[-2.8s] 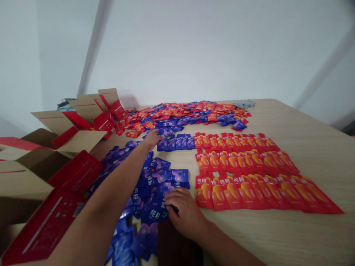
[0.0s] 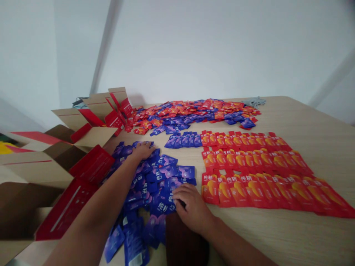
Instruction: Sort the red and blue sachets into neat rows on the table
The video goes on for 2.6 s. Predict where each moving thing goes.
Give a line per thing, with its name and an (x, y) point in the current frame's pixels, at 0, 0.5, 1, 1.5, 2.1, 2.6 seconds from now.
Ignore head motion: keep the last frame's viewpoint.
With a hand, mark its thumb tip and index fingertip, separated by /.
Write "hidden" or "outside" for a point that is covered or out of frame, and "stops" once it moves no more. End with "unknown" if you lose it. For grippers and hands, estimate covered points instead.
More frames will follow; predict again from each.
left hand: (155, 149)/(154, 146) (156, 154)/(154, 152) (156, 153)/(149, 150) (153, 146)/(148, 149) (148, 150)/(144, 151) (153, 141)/(150, 137)

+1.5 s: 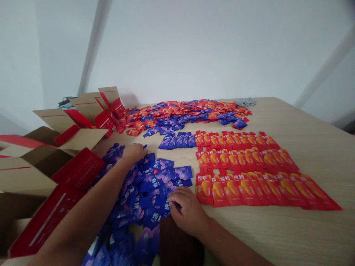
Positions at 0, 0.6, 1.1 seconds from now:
left hand: (147, 148)/(141, 151) (141, 152)/(138, 153) (146, 142)/(144, 139)

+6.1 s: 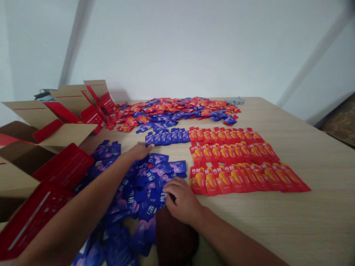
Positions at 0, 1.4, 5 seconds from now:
blue sachet: (114, 149) (118, 144) (144, 140)
left hand: (154, 146)/(148, 147) (129, 145)/(121, 145) (123, 147)/(117, 147)
right hand: (167, 195)/(161, 194) (153, 209)/(155, 186) unknown

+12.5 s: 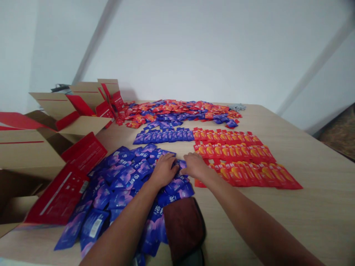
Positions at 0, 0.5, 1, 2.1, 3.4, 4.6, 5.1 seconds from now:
blue sachet: (183, 166) (194, 152) hidden (190, 148) (194, 150) stops
blue sachet: (169, 154) (169, 154) (169, 154) (169, 154) (169, 158) (179, 156) (187, 152)
left hand: (178, 166)/(179, 161) (178, 163)/(178, 156) (178, 166)/(177, 159) (179, 167)/(178, 163) (167, 157)/(174, 149) (182, 154)/(179, 156) (189, 151)/(183, 146)
right hand: (181, 172)/(184, 162) (191, 149)/(196, 153) unknown

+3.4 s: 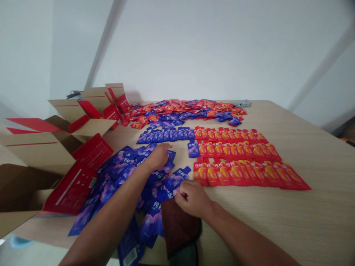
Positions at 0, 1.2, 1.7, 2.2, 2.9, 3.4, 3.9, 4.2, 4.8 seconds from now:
blue sachet: (169, 157) (178, 155) (187, 151) (187, 150) (189, 147) (189, 148) stops
left hand: (167, 155)/(174, 148) (181, 153)/(178, 155) (189, 150)/(183, 145) (182, 147)/(180, 144) (197, 151)/(191, 144) (196, 152)/(190, 143) (188, 149)/(187, 143) (167, 159)/(169, 150) (166, 156)/(168, 152)

